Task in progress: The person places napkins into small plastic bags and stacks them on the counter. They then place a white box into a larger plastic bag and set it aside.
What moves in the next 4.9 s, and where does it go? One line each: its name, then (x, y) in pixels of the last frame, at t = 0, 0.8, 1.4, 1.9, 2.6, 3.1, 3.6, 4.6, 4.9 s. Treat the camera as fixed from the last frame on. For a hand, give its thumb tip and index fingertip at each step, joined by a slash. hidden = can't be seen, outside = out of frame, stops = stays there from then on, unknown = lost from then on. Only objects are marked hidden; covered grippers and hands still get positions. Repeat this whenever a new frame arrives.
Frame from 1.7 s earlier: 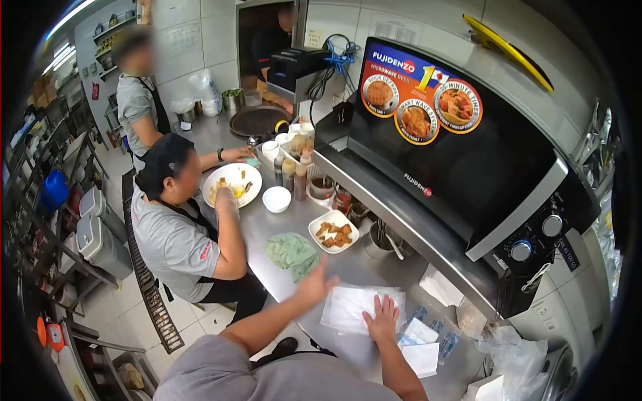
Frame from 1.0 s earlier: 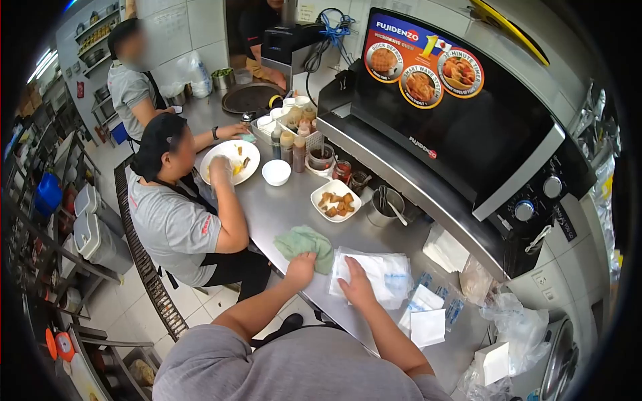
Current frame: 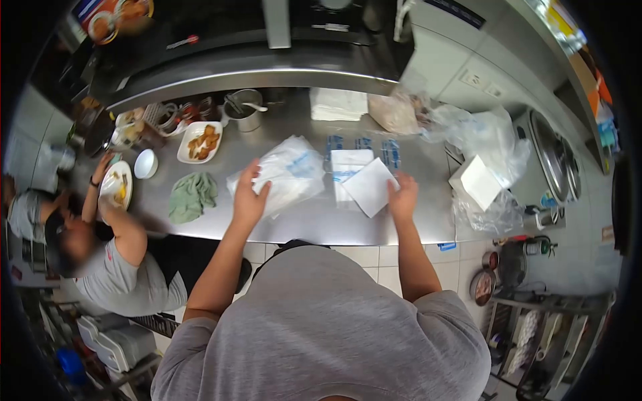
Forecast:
white napkin: (371, 186) (399, 167) (413, 159) (413, 159) (415, 154) (349, 155) (358, 161) (351, 147) (346, 210)
small clear plastic bag: (351, 168) (370, 174) (365, 158) (335, 167) (310, 176) (321, 168) (338, 151) (358, 163) (371, 212)
left hand: (269, 185)/(256, 160) (362, 181)/(361, 168) (346, 172)/(341, 166) (344, 187)/(328, 158) (295, 181)/(301, 160) (349, 183)/(356, 166) (336, 175)/(345, 142) (352, 227)/(377, 200) (276, 172)/(270, 144)
right hand: (391, 182)/(396, 175) (419, 166)/(417, 163) (390, 147)/(374, 159) (337, 163)/(339, 165) (400, 163)/(402, 157) (345, 187)/(348, 151) (354, 188)/(353, 164) (343, 145)/(340, 133) (353, 215)/(342, 201)

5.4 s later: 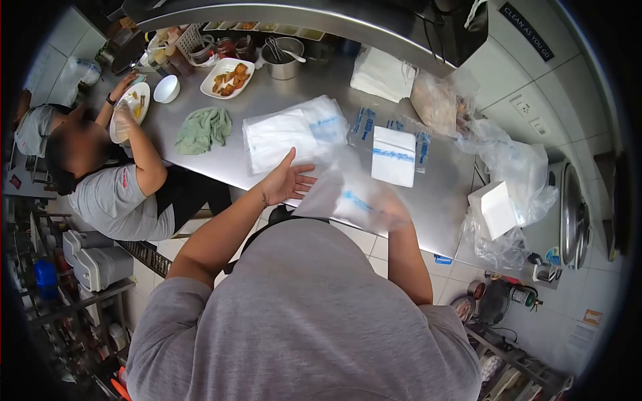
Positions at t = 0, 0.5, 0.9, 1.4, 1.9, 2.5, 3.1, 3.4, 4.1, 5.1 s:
white napkin: (356, 200) (332, 196) (327, 193) (322, 191) (322, 190) (325, 193) (315, 191) (315, 190) (326, 166) hidden
small clear plastic bag: (346, 196) (330, 195) (326, 194) (323, 191) (322, 191) (326, 194) (310, 191) (313, 191) (334, 167) hidden
left hand: (292, 148)/(314, 169) (299, 163)/(306, 170) (291, 168)/(299, 172) (292, 167)/(302, 167) (294, 170)/(302, 166) (298, 175)/(301, 155) (362, 227)/(376, 193) (376, 229)/(389, 199) (295, 168)/(271, 145) (274, 139)/(265, 117)
right hand: (357, 193)/(350, 178) (343, 198)/(340, 181) (339, 193)/(339, 186) (336, 194)/(347, 176) (339, 192)/(341, 174) (339, 197)/(341, 185) (352, 191)/(349, 189) (345, 189)/(344, 188) (346, 178)/(335, 180) (271, 134)/(273, 115)

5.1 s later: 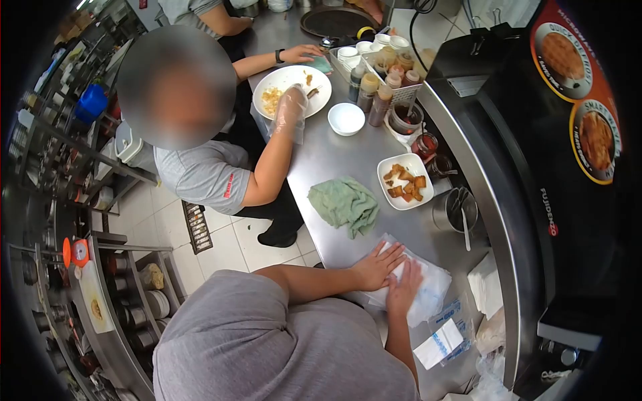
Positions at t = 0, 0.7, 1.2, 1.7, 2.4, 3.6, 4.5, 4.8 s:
stack of bagged napkins: (406, 281) (401, 285) (391, 289) (419, 276) (396, 306) (373, 299) (429, 362) outside
left hand: (392, 281)/(403, 255) (403, 278)/(418, 260) (406, 289)/(419, 277) (392, 292)/(405, 261) (397, 255)/(405, 247) (395, 277)/(414, 256) (407, 361)/(423, 337) outside
right hand: (394, 274)/(410, 261) (422, 283)/(432, 271) (419, 290)/(425, 276) (396, 309)/(419, 294) (403, 321)/(422, 302) (412, 299)/(438, 295) (413, 371)/(420, 360) outside

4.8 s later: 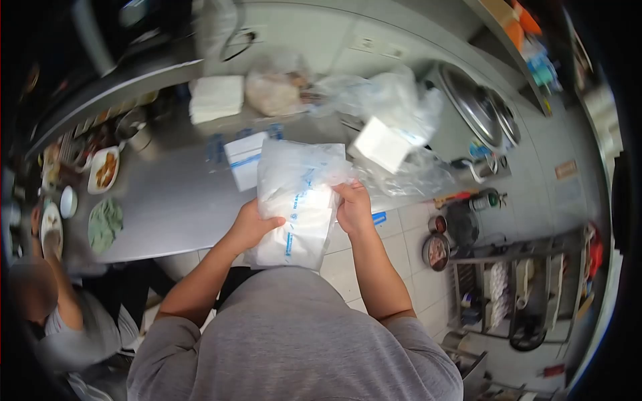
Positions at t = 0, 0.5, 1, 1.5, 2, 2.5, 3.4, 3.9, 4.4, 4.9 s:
green cloth: (105, 224) (105, 224) (105, 224) (105, 224) (105, 224) (105, 224) (105, 224) (105, 224) (119, 220) (132, 197)
stack of bagged napkins: (298, 204) (372, 200) (433, 166) (468, 77) (405, 95) (392, 87) (395, 75) hidden hidden hidden
large translucent plastic bag: (399, 103) (399, 103) (399, 103) (399, 103) (408, 118) (397, 102) (384, 86) stops
left hand: (284, 222)/(282, 203) (362, 182)/(359, 172) (419, 154)/(414, 154) (464, 59)/(467, 53) (394, 91)/(387, 73) (420, 83)/(431, 62) (375, 85)/(365, 61) (316, 155)/(309, 142) (126, 220)/(122, 218) (134, 196)/(125, 191)
right hand: (334, 183)/(331, 168) (390, 192)/(387, 184) (454, 161)/(432, 142) (477, 79)/(477, 73) (404, 87)/(398, 83) (368, 65)/(363, 63) (429, 88)/(429, 86) (370, 105)/(368, 98) (210, 206)/(205, 199) (219, 157)/(223, 154)

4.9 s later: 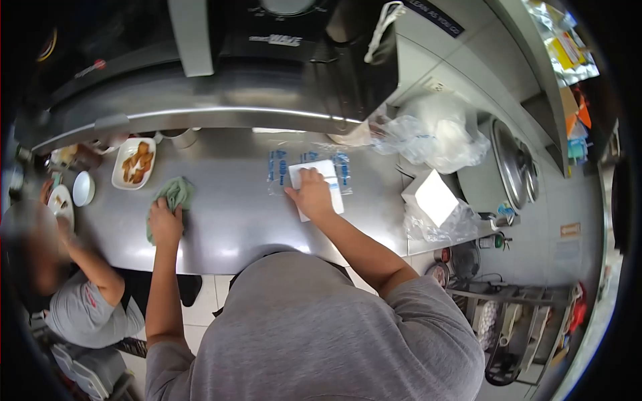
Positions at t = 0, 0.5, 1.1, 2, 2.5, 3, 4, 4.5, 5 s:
folded bundle of blue-striped plastic bags: (318, 187) (326, 193) (315, 166) (294, 196) (304, 193) (319, 186) (347, 178) stops
small clear plastic bag: hidden hidden hidden hidden hidden hidden (224, 181) (225, 207) (232, 228)
left hand: (177, 207)/(165, 199) (287, 214)/(291, 196) (298, 188)/(280, 166) (250, 187)/(249, 189) (250, 187)/(254, 191) (268, 190)/(268, 192) (210, 181)/(200, 179) (205, 233)/(208, 224) (226, 260)/(213, 242)
right hand: (292, 188)/(296, 185) (329, 188)/(341, 174) (309, 181)/(316, 172) (327, 180)/(334, 181) (334, 174)/(340, 169) (293, 203)/(293, 184) (265, 174)/(276, 160) (279, 141)/(284, 130) (323, 142)/(323, 131)

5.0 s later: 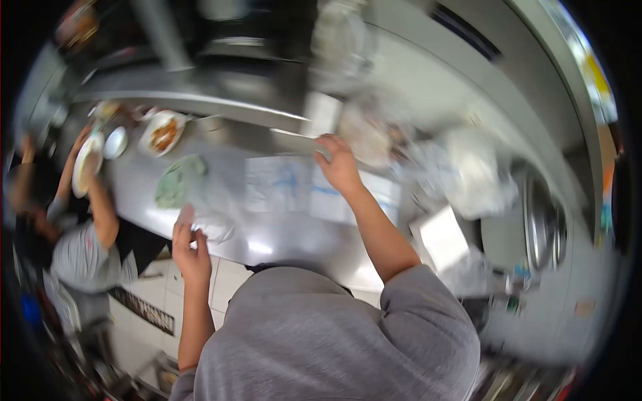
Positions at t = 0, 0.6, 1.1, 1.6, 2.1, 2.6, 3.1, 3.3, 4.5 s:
small clear plastic bag: (211, 206) (318, 206) (298, 224) (277, 242) (273, 244) (256, 232) (285, 221) (285, 244) (274, 242)
white napkin: hidden (450, 229) (447, 232) (447, 233) (445, 235) (287, 281) (289, 226) (269, 235) (261, 236)
left hand: (197, 231)/(190, 211) (296, 220)/(310, 204) (256, 228)/(279, 204) (242, 244)/(261, 216) (240, 245)/(254, 215) (240, 229)/(250, 193) (295, 290)/(328, 265) (302, 308)/(339, 293) (252, 191)/(240, 178)
right hand: (323, 149)/(325, 138) (428, 241)/(429, 236) (433, 235)/(431, 235) (427, 239)/(430, 239) (422, 240)/(421, 239) (307, 290)/(306, 275) (292, 232)/(293, 224) (278, 248)/(276, 232) (342, 233)/(343, 229)

